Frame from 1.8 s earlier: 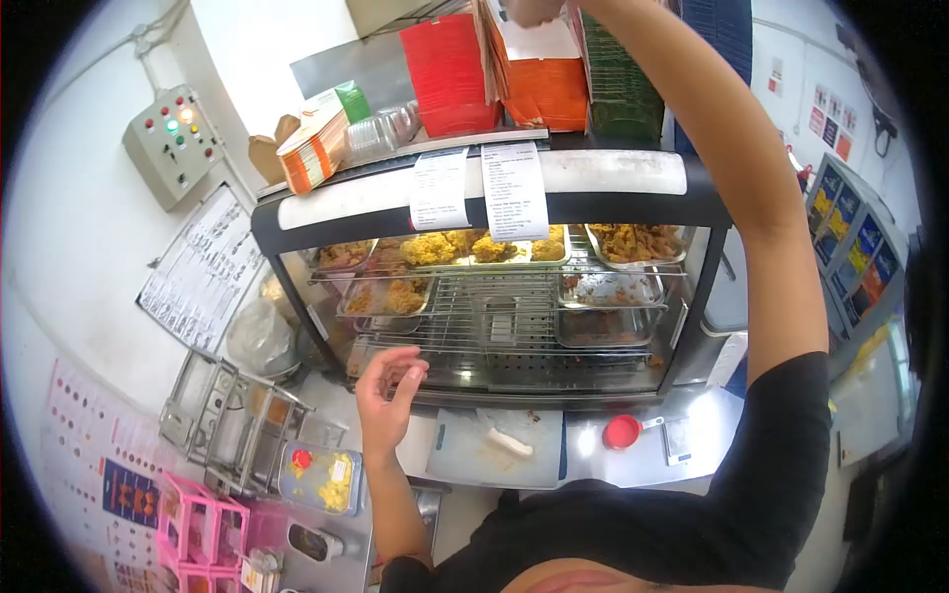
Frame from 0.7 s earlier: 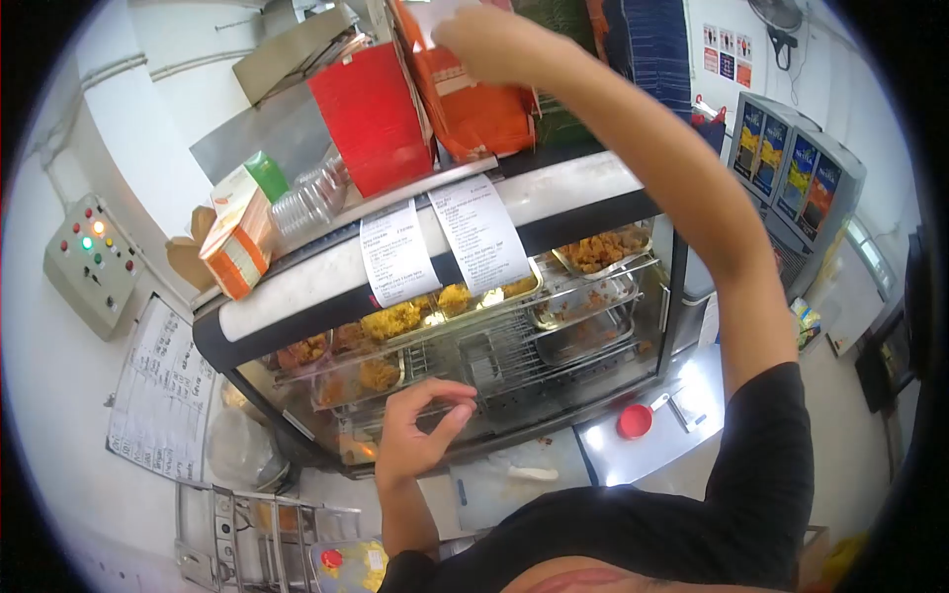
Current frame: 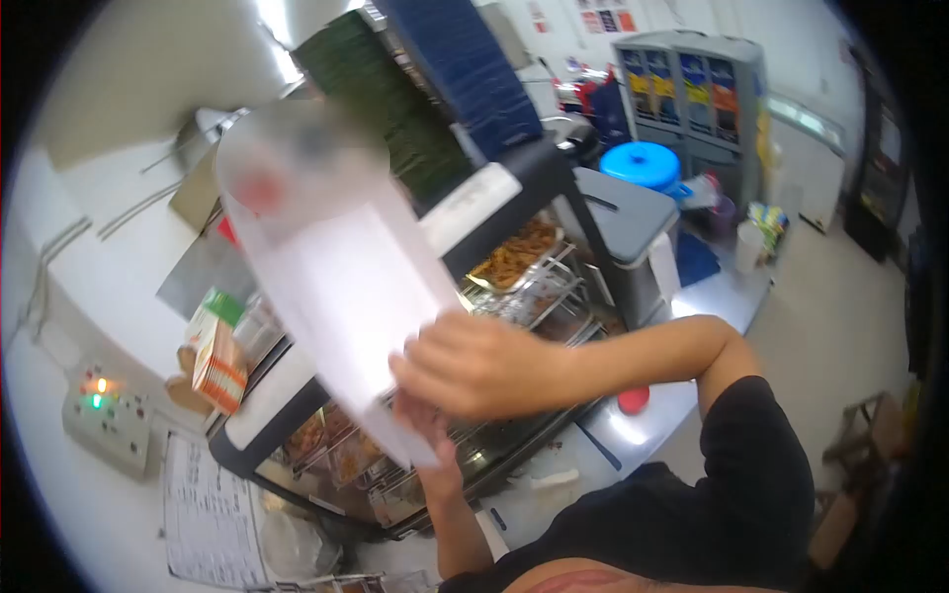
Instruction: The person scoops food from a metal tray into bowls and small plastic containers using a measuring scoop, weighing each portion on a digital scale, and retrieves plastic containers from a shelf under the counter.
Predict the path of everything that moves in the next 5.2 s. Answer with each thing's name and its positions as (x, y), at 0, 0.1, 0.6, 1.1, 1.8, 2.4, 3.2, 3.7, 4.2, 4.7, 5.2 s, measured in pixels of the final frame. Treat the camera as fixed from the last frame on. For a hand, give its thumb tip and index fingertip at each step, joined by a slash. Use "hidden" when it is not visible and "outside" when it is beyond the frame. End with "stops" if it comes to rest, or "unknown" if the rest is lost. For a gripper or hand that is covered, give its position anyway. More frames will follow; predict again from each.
orange and white paper takeaway box: (348, 289) (399, 332) (632, 264) (680, 171) (653, 171) (594, 167) (593, 167) (595, 164) stops
left hand: (452, 436)/(417, 381) (445, 459)/(432, 406) (616, 359)/(599, 347) (716, 238)/(674, 233) (718, 254)/(703, 249) (705, 243)/(696, 237) (696, 242)/(688, 238) (694, 241)/(686, 238) (693, 239)/(685, 236) (693, 239)/(686, 236) (686, 231)/(678, 229)
right hand: (437, 388)/(413, 362) (470, 438)/(449, 413) (677, 341)/(661, 325) (714, 201)/(704, 194) (681, 194)/(676, 195) (618, 185)/(611, 184) (616, 185)/(609, 183) (620, 180)/(614, 175) stops

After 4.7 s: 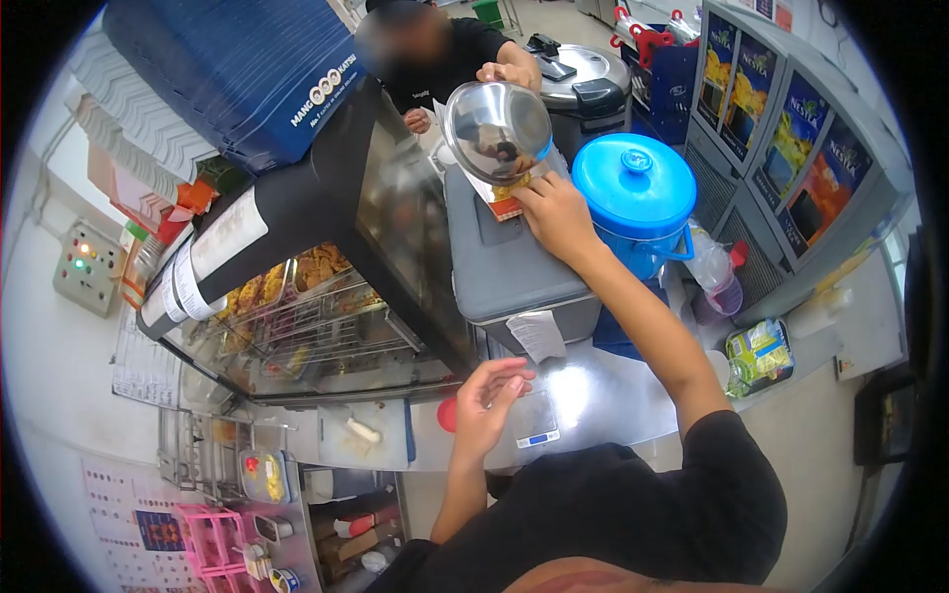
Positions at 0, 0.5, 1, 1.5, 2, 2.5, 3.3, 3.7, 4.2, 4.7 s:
orange and white paper takeaway box: (498, 190) (501, 179) (503, 173) (501, 173) (501, 174) (503, 174) (504, 177) (499, 173) (493, 211) (509, 231)
left hand: (520, 380)/(522, 364) (525, 360)/(529, 342) (542, 350)/(546, 332) (544, 354)/(549, 337) (549, 360)/(557, 344) unknown
right hand: (526, 205)/(519, 194) (528, 206)/(523, 193) (534, 207)/(525, 197) (533, 208)/(524, 196) (529, 208)/(525, 197) (529, 207)/(525, 197) (528, 210)/(524, 199) (527, 212)/(522, 203) (514, 267)/(511, 258) (509, 316)/(500, 301)

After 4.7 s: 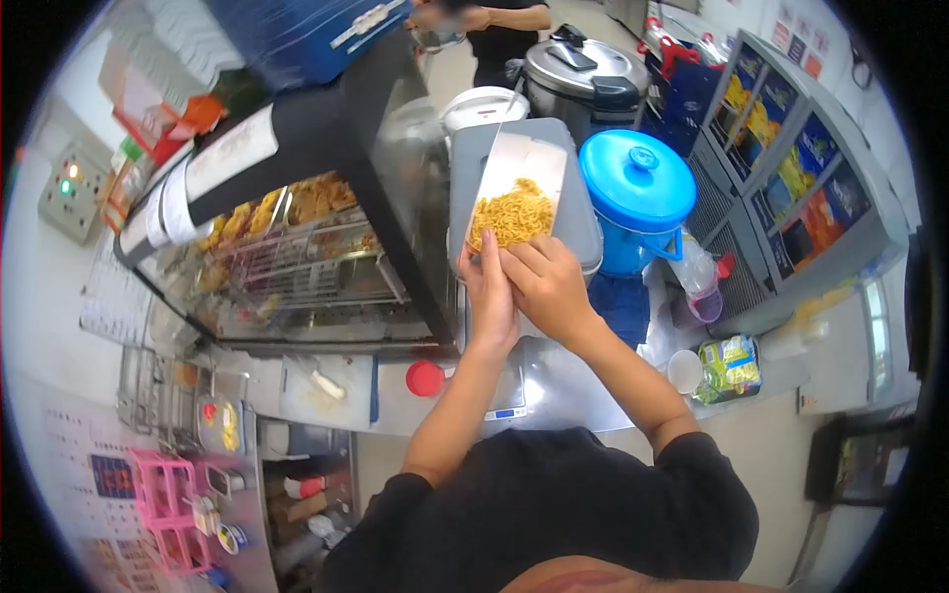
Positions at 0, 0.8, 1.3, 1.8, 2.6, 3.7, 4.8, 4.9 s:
orange and white paper takeaway box: (516, 196) (311, 485) (254, 529) (238, 504) stops
left hand: (486, 236)/(490, 232) (281, 519)/(291, 502) (237, 544)/(244, 542) (220, 516)/(226, 519) (343, 498)/(350, 510) (328, 447)/(328, 446) (304, 378)/(293, 372) (306, 376)/(295, 369)
right hand: (509, 273)/(504, 257) (279, 453)/(278, 445) (225, 482)/(232, 479) (212, 459)/(216, 450) (334, 451)/(335, 451) (288, 374)/(288, 362) (337, 350)/(347, 338) (345, 346)/(353, 334)

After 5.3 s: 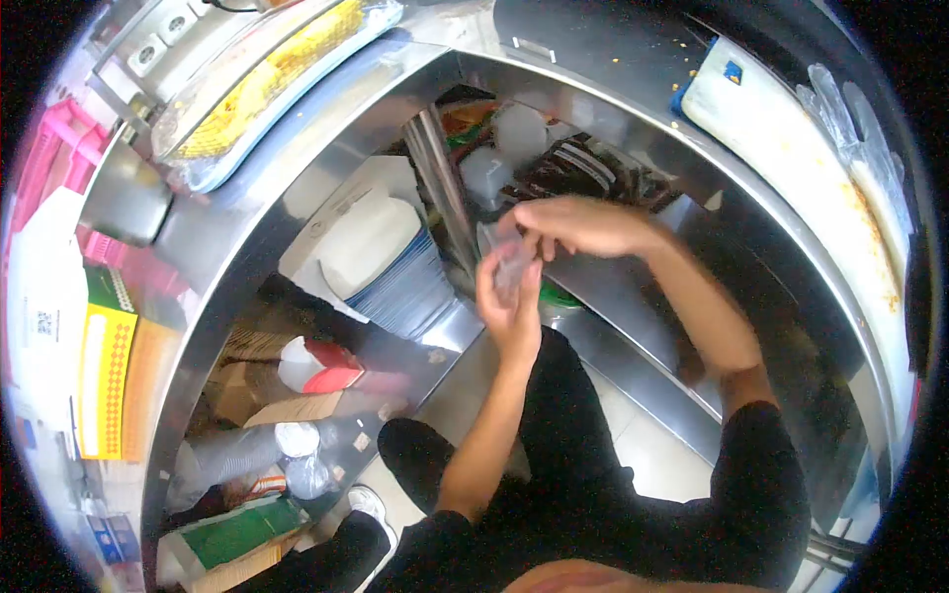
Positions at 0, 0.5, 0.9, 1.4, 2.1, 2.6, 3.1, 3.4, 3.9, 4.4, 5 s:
small clear plastic container: (507, 258) (507, 322) (509, 324) (500, 330) (494, 313) (506, 304) (523, 198) (507, 161) (461, 243) (359, 443) hidden
left hand: (531, 266)/(510, 249) (541, 333)/(469, 297) (540, 335)/(488, 299) (536, 339)/(478, 303) (530, 328)/(474, 287) (544, 322)/(484, 274) (563, 205)/(488, 187) (539, 160)/(480, 133) (517, 275)/(463, 232) (420, 502)/(332, 389) unknown
right hand: (517, 219)/(513, 237) (500, 184)/(471, 168) (510, 182)/(474, 157) (533, 188)/(491, 136) (486, 200)/(470, 176) (519, 157)/(491, 117) (529, 128)/(515, 98) (626, 148)/(621, 116) (370, 355)/(351, 306) (251, 439)/(238, 435) unknown

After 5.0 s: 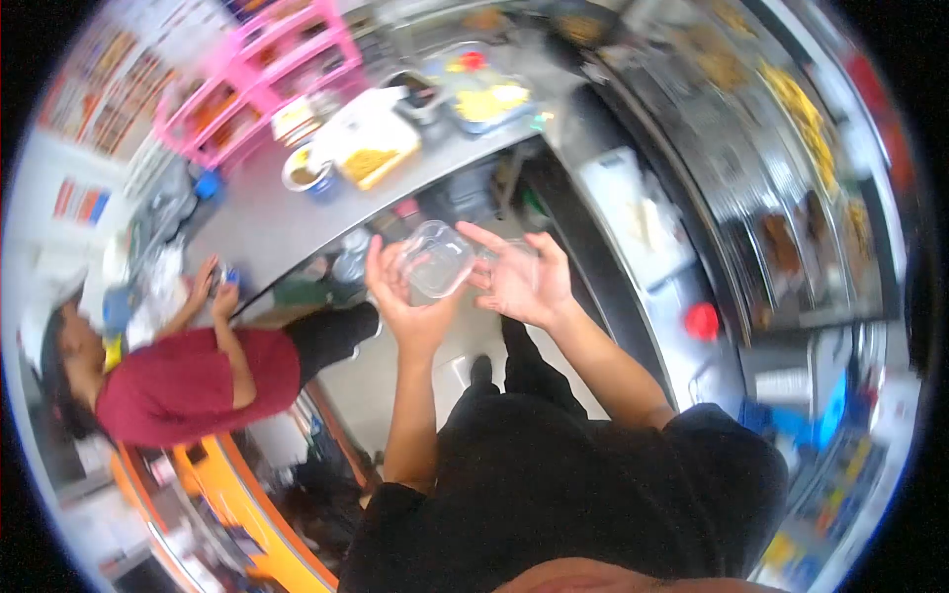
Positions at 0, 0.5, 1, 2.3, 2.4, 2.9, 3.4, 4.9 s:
small clear plastic container: (434, 261) (581, 354) (714, 379) hidden hidden hidden hidden hidden
small clear plastic lid: (513, 267) (687, 367) (735, 350) stops
metal tray of brown shredded food: (415, 93) (415, 93) (415, 93) (415, 93) (415, 93) (415, 93) (432, 107) (433, 142)
dark grey measuring scoop: hidden hidden hidden hidden hidden (448, 26) (448, 26) (431, 86)
left hand: (465, 277)/(374, 240) (596, 378)/(590, 331) (713, 395)/(730, 365) (585, 174)/(580, 176) (538, 145)/(537, 152) (424, 105)/(425, 116) (429, 118)/(429, 120) (412, 141)/(413, 141)
right hand: (536, 229)/(463, 228) (653, 361)/(674, 348) (719, 410)/(721, 407) (706, 412)/(703, 411) (691, 400)/(688, 402) (609, 165)/(607, 167) (561, 160)/(560, 158) (418, 98)/(416, 98)

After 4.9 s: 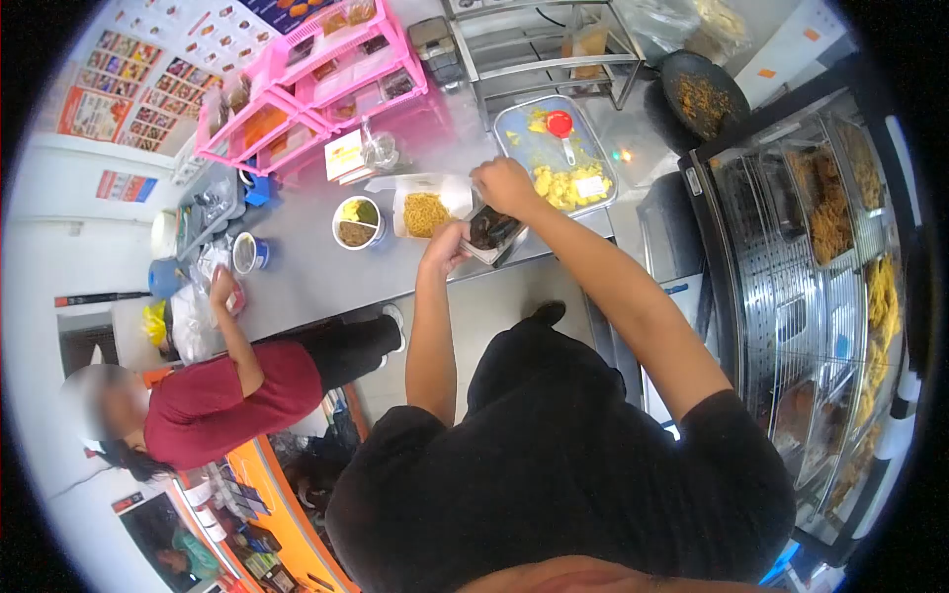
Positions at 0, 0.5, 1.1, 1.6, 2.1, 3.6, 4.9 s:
metal tray of brown shredded food: (491, 230) (557, 260) (714, 440) (686, 509) (683, 519) (671, 504) (676, 511)
dark grey measuring scoop: (485, 227) (598, 239) (765, 508) (707, 552) (709, 568) (695, 567) (703, 561)
left hand: (466, 235)/(467, 231) (528, 272)/(534, 270) (699, 446)/(704, 444) (672, 515)/(675, 515) (667, 529)/(672, 529) (654, 518)/(661, 513) (663, 519)/(664, 520)
right hand: (480, 184)/(478, 181) (587, 242)/(599, 248) (721, 463)/(725, 463) (683, 511)/(677, 509) (675, 530)/(677, 527) (669, 531)/(664, 525) (683, 540)/(686, 538)

